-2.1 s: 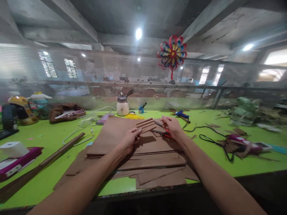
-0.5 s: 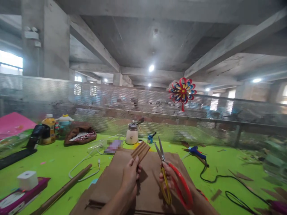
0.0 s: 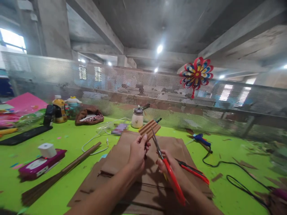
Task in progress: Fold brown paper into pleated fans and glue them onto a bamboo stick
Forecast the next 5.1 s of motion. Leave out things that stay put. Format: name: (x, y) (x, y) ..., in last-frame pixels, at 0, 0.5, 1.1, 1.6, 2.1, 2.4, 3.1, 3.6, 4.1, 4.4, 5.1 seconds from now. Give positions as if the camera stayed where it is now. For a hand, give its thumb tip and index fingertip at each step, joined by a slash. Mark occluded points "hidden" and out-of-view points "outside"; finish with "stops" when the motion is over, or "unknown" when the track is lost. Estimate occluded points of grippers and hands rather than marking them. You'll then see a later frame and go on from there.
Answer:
small pleated brown paper piece: (149, 130) (154, 132) (155, 132) (154, 132) (154, 133) (157, 137) (158, 138) (159, 137) (161, 140) (161, 142) (160, 143)
scissors with red and yellow handles: (165, 162) (165, 160) (166, 161) (167, 162) (169, 163) (169, 163) (170, 163) (171, 163) stops
left hand: (148, 135)/(147, 141) (152, 137)/(150, 143) (152, 138)/(150, 145) (153, 138)/(150, 144) (153, 139)/(151, 145) (155, 142)/(153, 149) (158, 144)/(155, 151) (158, 144)/(155, 151) (161, 148)/(157, 156) (161, 149)/(157, 157) (162, 149)/(159, 158)

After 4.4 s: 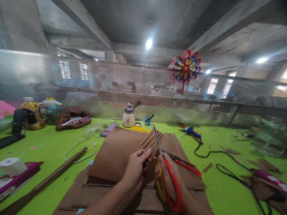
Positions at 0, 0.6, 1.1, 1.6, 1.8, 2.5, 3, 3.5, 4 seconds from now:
small pleated brown paper piece: (152, 142) (151, 143) (150, 143) (151, 144) (148, 145) (156, 151) (157, 155) (158, 158) (161, 154)
scissors with red and yellow handles: (164, 165) (163, 165) (164, 164) (168, 157) (169, 154) (183, 149) (192, 157) stops
left hand: (152, 149)/(149, 159) (153, 150)/(150, 160) (152, 150)/(149, 160) (152, 150)/(149, 159) (149, 150)/(146, 157) (154, 154)/(153, 159) (153, 151)/(152, 159) (157, 155)/(156, 159) (162, 161)/(163, 163)
right hand: (167, 158)/(161, 165) (166, 158)/(162, 167) (160, 158)/(160, 168) unknown

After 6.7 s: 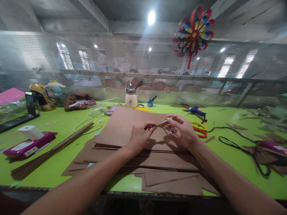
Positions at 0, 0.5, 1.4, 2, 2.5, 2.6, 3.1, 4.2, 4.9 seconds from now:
small pleated brown paper piece: (161, 124) (159, 130) (160, 129) (160, 129) (158, 127) (158, 128) (160, 128) (161, 126) (158, 126)
left hand: (156, 127)/(157, 127) (157, 131)/(158, 132) (157, 133)/(159, 134) (154, 132)/(155, 134) (156, 129)/(160, 132) (156, 130)/(160, 135) (157, 136)/(158, 137) (156, 132)/(156, 137) (157, 131)/(154, 137)
right hand: (169, 121)/(168, 119) (162, 133)/(159, 132) (164, 135)/(162, 131) (170, 129)/(172, 134) (157, 129)/(156, 133) (158, 129)/(158, 133) (159, 130)/(159, 133) (159, 129)/(157, 133) (157, 132)/(155, 128)

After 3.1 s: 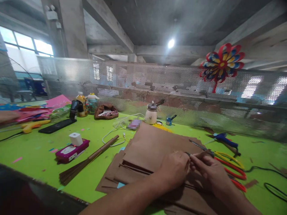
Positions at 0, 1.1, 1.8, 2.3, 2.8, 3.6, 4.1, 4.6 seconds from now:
small pleated brown paper piece: (192, 155) (193, 153) (192, 153) (191, 154) (176, 154) (188, 150) (182, 145) (173, 142)
small folded brown paper strip: hidden hidden hidden hidden (198, 153) (198, 156) (197, 159) (195, 158)
left hand: (190, 164)/(190, 166) (188, 159)/(187, 165) (190, 159)/(187, 164) (190, 159)/(186, 164) (179, 146)/(185, 146) (194, 157)/(198, 156) (184, 150)/(187, 150) (176, 144)/(179, 145)
right hand: (192, 158)/(190, 160) (193, 157)/(189, 160) (192, 161)/(188, 155) (199, 151)/(193, 153) (193, 159)/(190, 158) (190, 159)/(191, 162) (198, 156)/(194, 144) (197, 157)/(192, 155)

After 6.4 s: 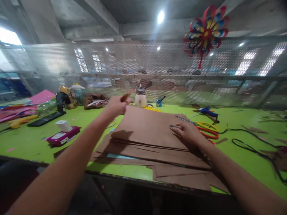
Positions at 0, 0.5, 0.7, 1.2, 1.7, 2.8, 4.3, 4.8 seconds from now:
small pleated brown paper piece: (125, 97) (135, 108) (140, 114) (160, 134) (144, 100) (149, 113) (146, 121) (147, 121)
long folded brown paper fan with yellow strings: (61, 152) (93, 131) (88, 126) (162, 104) (182, 103) (155, 105) (157, 111) (157, 112)
blue hot glue gun: (209, 112) (209, 112) (209, 112) (209, 112) (209, 112) (209, 112) (205, 108) (211, 100)
left hand: (129, 103)/(129, 106) (98, 131)/(96, 133) (90, 126)/(92, 127) (160, 121)/(163, 123) (156, 101)/(159, 101) (159, 112)/(158, 113) (156, 122)/(155, 123) (156, 122)/(155, 123)
right hand: (174, 128)/(175, 127) (177, 124)/(176, 125) (178, 123)/(176, 124) (176, 132)/(169, 115) (175, 118)/(169, 124) (179, 134)/(175, 139) (205, 112)/(207, 110) unknown

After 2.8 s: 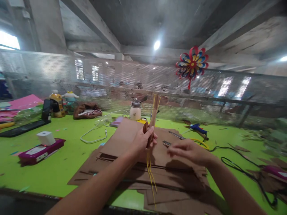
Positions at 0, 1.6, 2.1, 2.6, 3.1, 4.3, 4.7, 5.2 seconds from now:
small pleated brown paper piece: (145, 128) (141, 136) (142, 137) (142, 135) (142, 136) stops
long folded brown paper fan with yellow strings: (152, 122) (152, 127) (153, 129) (152, 128) (150, 131) (155, 131) stops
blue hot glue gun: (198, 129) (197, 126) (201, 118) (207, 109) (205, 101) (174, 140) stops
left hand: (155, 128)/(153, 129) (151, 137)/(150, 138) (151, 137)/(150, 138) (151, 137)/(151, 138) (151, 138)/(151, 137) (155, 142)/(157, 136) stops
right hand: (173, 152)/(170, 158) (197, 129)/(198, 127) unknown

